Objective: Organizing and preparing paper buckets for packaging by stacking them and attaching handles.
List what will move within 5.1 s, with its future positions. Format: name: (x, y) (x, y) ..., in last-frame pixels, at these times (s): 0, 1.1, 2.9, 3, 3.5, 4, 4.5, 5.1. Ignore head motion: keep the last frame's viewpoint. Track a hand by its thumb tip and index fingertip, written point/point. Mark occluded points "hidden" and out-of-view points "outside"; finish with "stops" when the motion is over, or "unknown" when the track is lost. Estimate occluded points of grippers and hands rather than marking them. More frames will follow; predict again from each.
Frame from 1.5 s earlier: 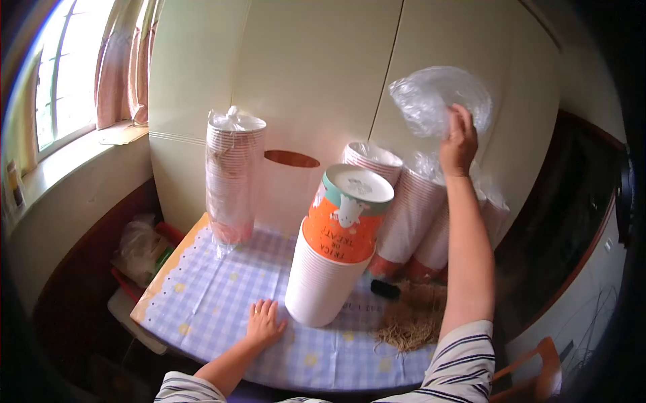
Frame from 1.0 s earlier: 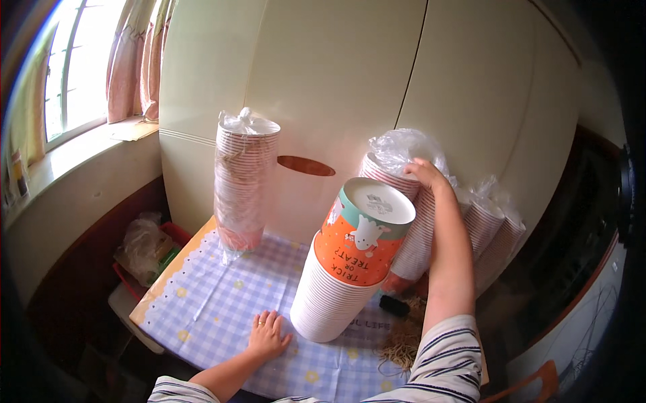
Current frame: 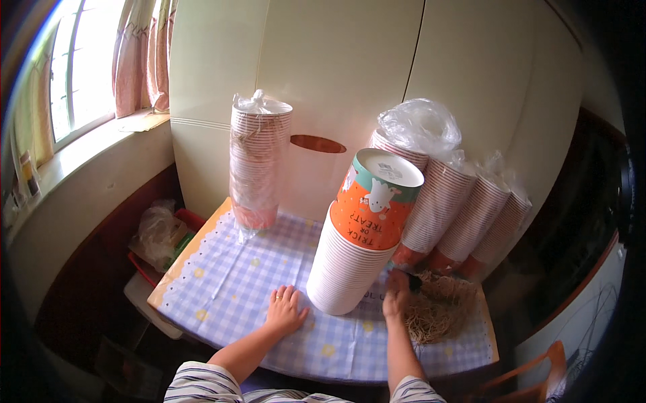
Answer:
tall stack of orange paper buckets: (343, 274) (343, 274) (343, 274) (343, 274) (343, 274) (343, 274) (341, 252) (382, 261)
short stack of orange paper buckets: (363, 230) (362, 231) (289, 299) (285, 301) (296, 330) stops
orange Halloween paper bucket: (376, 199) (376, 199) (301, 249) (294, 257) (302, 310) stops
left hand: (306, 308)/(296, 291) (342, 275)/(320, 222) (281, 330)/(235, 257) (278, 336)/(238, 268) (283, 353)/(266, 309) (267, 337)/(256, 302) (274, 345)/(260, 308) (276, 346)/(262, 309)
right hand: (388, 278)/(390, 272) (411, 231)/(393, 222) (363, 276)/(346, 248) (351, 286)/(336, 261) (329, 331)/(326, 311) (348, 310)/(380, 292) (335, 266)/(356, 235) (409, 267)/(426, 234)

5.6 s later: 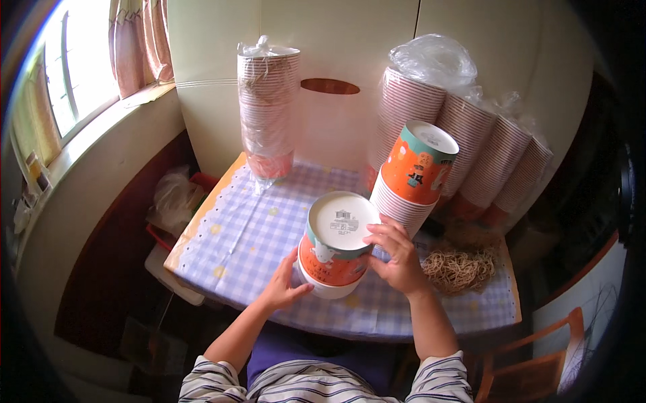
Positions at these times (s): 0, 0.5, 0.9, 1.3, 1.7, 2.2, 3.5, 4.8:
short stack of orange paper buckets: (332, 262) (335, 265) (340, 274) (345, 254) (349, 254) (349, 254) (340, 277) (347, 255)
orange Halloween paper bucket: (338, 239) (343, 237) (347, 235) (411, 123) (333, 170) (330, 204) (329, 197) (329, 197)
orange Halloween paper bucket: hidden hidden hidden (352, 242) (352, 242) (352, 242) (354, 237) (437, 251)
right hand: (367, 259)/(366, 240) (366, 247)/(374, 232) (377, 244)/(387, 229) (452, 169)/(465, 157) (360, 170)/(368, 167) (349, 192)/(353, 193) (372, 248)/(379, 242) (466, 272)/(465, 261)

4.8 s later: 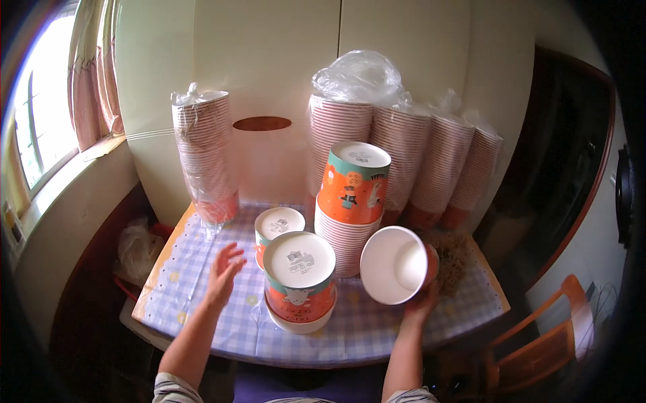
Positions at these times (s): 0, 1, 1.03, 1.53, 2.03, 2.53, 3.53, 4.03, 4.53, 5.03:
tall stack of orange paper buckets: (350, 210) (350, 210) (350, 210) (350, 210) (350, 210) (320, 193) (289, 185) (292, 189) (271, 182) (261, 177)
orange Halloween paper bucket: (278, 232) (278, 232) (278, 232) (273, 236) (235, 270) (249, 270) stops
orange Halloween paper bucket: (400, 265) (416, 288) (415, 287) (404, 264) (382, 261) (370, 256) (398, 262) (400, 263) (400, 262) (385, 236)
left hand: (241, 259)/(237, 243) (305, 213)/(292, 178) (296, 216)/(285, 178) (256, 223)/(254, 222) (229, 235)/(228, 234) (326, 208)/(338, 160) (288, 203)/(305, 165) (292, 227)/(310, 219) (261, 216)/(266, 211) (250, 225)/(247, 204)
right hand: (434, 279)/(430, 269) (424, 294)/(412, 281) (423, 294)/(410, 281) (415, 261)/(398, 249) (399, 250)/(380, 238) (384, 244)/(362, 232) (403, 247)/(387, 237) (407, 245)/(394, 235) (411, 264)/(401, 256) (426, 248)/(420, 244)

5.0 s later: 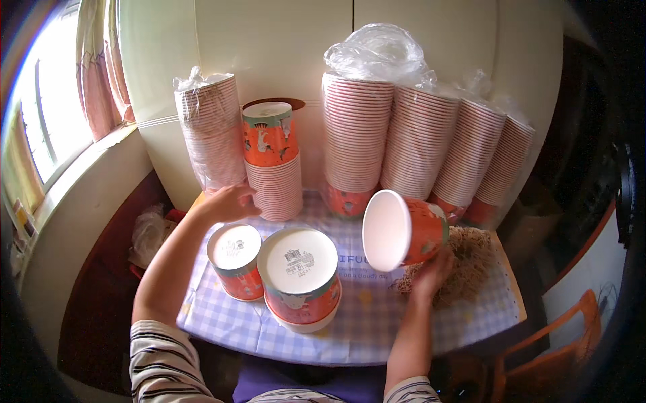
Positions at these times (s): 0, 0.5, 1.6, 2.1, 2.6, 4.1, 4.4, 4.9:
short stack of orange paper buckets: (300, 284) (300, 284) (297, 297) (314, 294) (327, 310) (341, 269) (343, 270) (335, 294)
orange Halloween paper bucket: (237, 262) (264, 232) (290, 233) stops
orange Halloween paper bucket: (404, 231) (379, 232) (366, 222) stops
orange Halloween paper bucket: (300, 274) (300, 274) (297, 275) (316, 264) (326, 266) (249, 232) stops
orange Halloween paper bucket: hidden hidden hidden hidden hidden (353, 258) (353, 258) (342, 272)
left hand: (257, 215)/(256, 193) (263, 249)/(267, 223) (259, 271)/(272, 260) (298, 295)/(295, 263) (308, 308)/(304, 268) (297, 285)/(299, 276) (303, 285)/(301, 271) (305, 287)/(304, 274)
right hand: (448, 248)/(441, 242) (385, 234)/(388, 232) (327, 297)/(327, 266) (337, 278)/(344, 265) (349, 280)/(358, 271) (238, 229)/(240, 222) (240, 228)/(239, 207) (340, 305)/(343, 283)

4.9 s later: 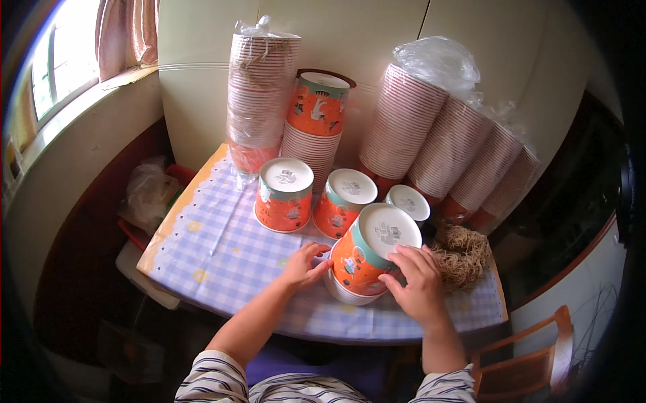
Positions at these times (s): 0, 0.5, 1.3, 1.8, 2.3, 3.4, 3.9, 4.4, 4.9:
short stack of orange paper buckets: (361, 270) (354, 288) (362, 265) (362, 266) (364, 272) (357, 284) (357, 286) (355, 280) (367, 262)
orange Halloween paper bucket: (373, 249) (384, 239) (325, 152) (323, 160) stops
orange Halloween paper bucket: hidden hidden (368, 256) (368, 256) (372, 253) (370, 248) (370, 246) (385, 223) (421, 164)
left hand: (331, 262)/(327, 249) (330, 268)/(327, 249) (333, 270)/(329, 251) (331, 276)/(326, 249) (338, 292)/(334, 246) (334, 279)/(336, 239) (331, 277)/(335, 237) (339, 283)/(337, 240) (342, 291)/(337, 242)
right hand: (385, 278)/(393, 256) (407, 255)/(416, 247) (325, 139)/(331, 133) (366, 224)/(373, 207) (388, 268)/(391, 260) (392, 262)/(395, 255) (392, 258)/(395, 255) (436, 230)/(439, 226) (444, 165)/(447, 161)

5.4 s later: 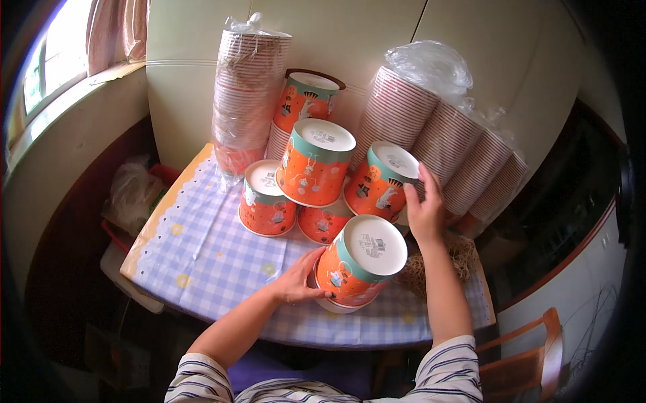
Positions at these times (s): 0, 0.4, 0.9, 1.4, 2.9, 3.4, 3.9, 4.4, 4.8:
short stack of orange paper buckets: (355, 268) (349, 277) (342, 292) (352, 270) (358, 286) (352, 297) (346, 293) (341, 290) (324, 289)
orange Halloween paper bucket: (361, 260) (359, 262) (378, 246) (420, 125) (374, 121) stops
orange Halloween paper bucket: hidden hidden hidden (357, 263) (369, 269) (375, 267) (375, 263) (364, 266) (339, 270)
left hand: (330, 297)/(325, 248) (330, 302)/(323, 247) (331, 305)/(325, 245) (329, 303)/(324, 248) (328, 306)/(325, 250) (330, 301)/(323, 251) (327, 286)/(316, 246) (315, 266)/(314, 251) (299, 260)/(316, 257)
right hand: (408, 185)/(416, 171) (380, 288)/(386, 274) (408, 271)/(418, 263) (474, 145)/(482, 134) (386, 288)/(396, 281) (398, 283)/(409, 277) (395, 288)/(408, 282) (386, 294)/(393, 287) (398, 290)/(398, 281)

